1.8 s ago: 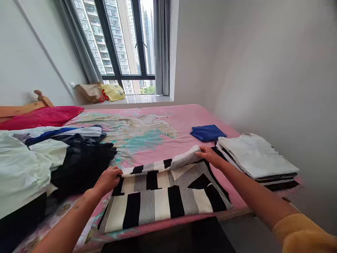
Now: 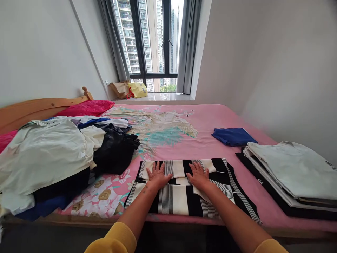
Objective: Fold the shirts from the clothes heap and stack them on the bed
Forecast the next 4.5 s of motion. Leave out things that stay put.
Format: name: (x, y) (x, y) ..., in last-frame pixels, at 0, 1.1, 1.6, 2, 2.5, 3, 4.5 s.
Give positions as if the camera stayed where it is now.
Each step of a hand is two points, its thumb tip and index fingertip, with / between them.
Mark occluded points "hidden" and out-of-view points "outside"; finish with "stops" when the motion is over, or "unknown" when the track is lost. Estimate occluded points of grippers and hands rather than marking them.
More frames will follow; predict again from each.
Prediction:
black and cream striped shirt: (184, 188) (186, 184) (189, 184) (189, 178) (189, 182) stops
left hand: (171, 174)/(164, 162) (175, 167)/(170, 159) (219, 186)/(215, 173) (219, 189)/(216, 173) (220, 192)/(216, 174) (220, 193)/(216, 174) (125, 212)/(126, 201)
right hand: (187, 172)/(190, 164) (230, 171)/(228, 173) (236, 182)/(226, 176) (222, 174)/(214, 166) (231, 161)/(228, 156) (222, 160)/(223, 154) (199, 182)/(198, 173)

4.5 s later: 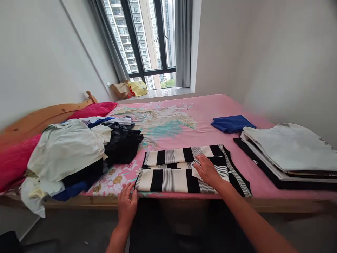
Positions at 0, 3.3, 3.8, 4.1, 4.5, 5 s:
black and cream striped shirt: (189, 170) (209, 165) stops
left hand: (134, 190)/(135, 183) (226, 158)/(219, 151) unknown

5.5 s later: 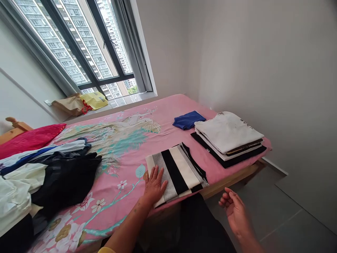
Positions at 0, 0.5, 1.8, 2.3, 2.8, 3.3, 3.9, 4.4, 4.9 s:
black and cream striped shirt: (175, 171) (175, 171) (169, 179) (170, 179) (141, 139) (146, 165) (146, 173) (150, 172) (150, 172)
left hand: (165, 180)/(162, 168) (164, 206)/(158, 188) (154, 204)/(151, 198) (157, 202)/(156, 200) (116, 148)/(115, 146) (127, 194)/(131, 190) (125, 197)/(132, 189) (135, 196)/(132, 186) (126, 229)/(120, 216)
right hand: (229, 192)/(228, 190) (185, 178)/(183, 170) unknown

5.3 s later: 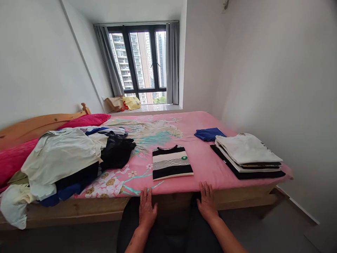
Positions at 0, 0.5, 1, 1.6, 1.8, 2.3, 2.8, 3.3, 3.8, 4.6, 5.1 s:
black and cream striped shirt: (172, 162) (172, 162) (172, 162) (172, 162) (172, 162) (171, 162) (171, 162) (172, 168) (172, 168) (173, 176) (173, 182)
left hand: (153, 202)/(151, 188) (152, 203)/(151, 190) (152, 202)/(151, 190) (153, 178)/(153, 177) (154, 176)/(154, 176) (157, 176)/(155, 181) (157, 175)/(154, 182) (156, 183)/(153, 190) (160, 182)/(154, 188) (159, 193)/(155, 197) (159, 197)/(160, 195)
right hand: (200, 197)/(201, 182) (202, 196)/(201, 183) (203, 196)/(201, 184) (200, 176)/(198, 174) (196, 170)/(195, 173) (191, 169)/(192, 173) (191, 170)/(194, 175) (193, 177)/(195, 182) (190, 173)/(195, 181) (194, 180)/(198, 185) (198, 193)/(198, 194)

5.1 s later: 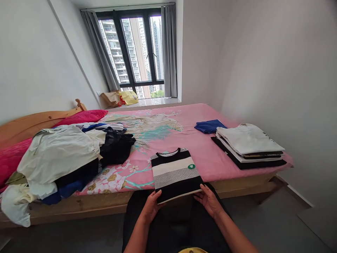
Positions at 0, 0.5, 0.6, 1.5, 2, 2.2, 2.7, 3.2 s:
black and cream striped shirt: (175, 175) (177, 173) (177, 173) (183, 162) (235, 131) (245, 126) (243, 131) (246, 130)
left hand: (161, 190)/(163, 188) (161, 185)/(162, 183) (160, 184)/(162, 182) (165, 160)/(166, 159) (223, 127)/(221, 125) (236, 121)/(234, 118) (235, 127)/(232, 126) (242, 128)/(236, 128)
right hand: (201, 185)/(201, 186) (200, 178)/(196, 178) (199, 175)/(195, 175) (201, 150)/(198, 147) (259, 119)/(254, 117) (268, 116)/(265, 114) (261, 122)/(260, 123) (264, 124)/(266, 128)

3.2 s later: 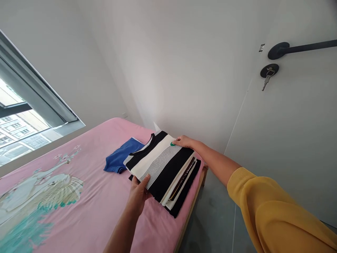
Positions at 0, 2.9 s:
right hand: (171, 143)/(175, 143) outside

